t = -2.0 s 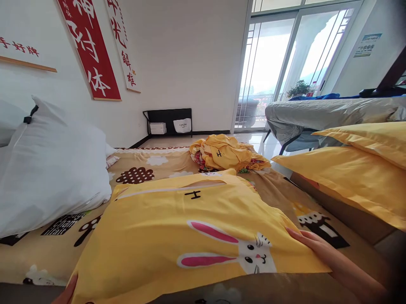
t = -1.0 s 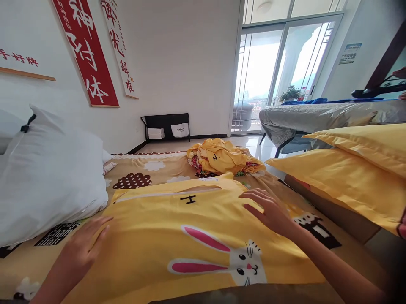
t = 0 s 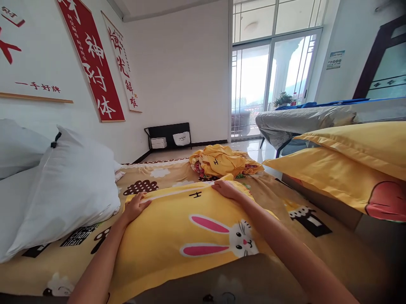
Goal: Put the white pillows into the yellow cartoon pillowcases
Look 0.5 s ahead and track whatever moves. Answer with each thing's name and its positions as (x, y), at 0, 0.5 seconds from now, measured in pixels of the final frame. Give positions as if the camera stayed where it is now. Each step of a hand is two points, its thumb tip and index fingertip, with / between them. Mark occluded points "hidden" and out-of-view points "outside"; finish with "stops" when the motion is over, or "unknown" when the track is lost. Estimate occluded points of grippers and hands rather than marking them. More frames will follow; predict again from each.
pillow in yellow rabbit pillowcase: (189, 224) (185, 216)
left hand: (150, 201)/(148, 201) (130, 182)/(125, 193)
right hand: (212, 186)/(216, 192) (218, 176)/(227, 182)

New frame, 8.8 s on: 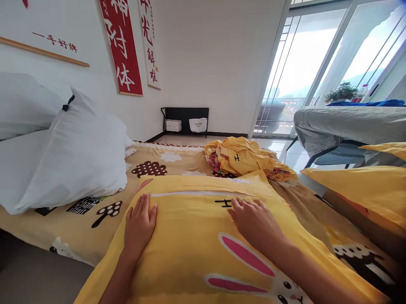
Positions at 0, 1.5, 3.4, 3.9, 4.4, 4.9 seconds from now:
pillow in yellow rabbit pillowcase: (206, 238) (212, 229) (210, 229) (208, 230) (211, 230) (212, 231)
left hand: (154, 207)/(148, 195) (145, 195)/(145, 195) (141, 199)/(147, 194) (143, 196)/(148, 193) (229, 195)/(231, 188) (228, 188)/(223, 196)
right hand: (228, 208)/(229, 208) (155, 197)/(152, 197) (180, 187)/(177, 182) (223, 185)/(220, 180) (240, 189)/(238, 187) unknown

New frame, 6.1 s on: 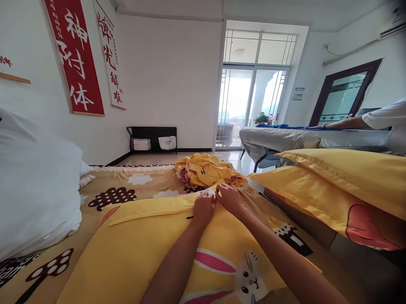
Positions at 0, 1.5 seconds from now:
left hand: (215, 199)/(214, 200) (157, 186)/(159, 186)
right hand: (218, 193)/(217, 193) (193, 182)/(190, 182)

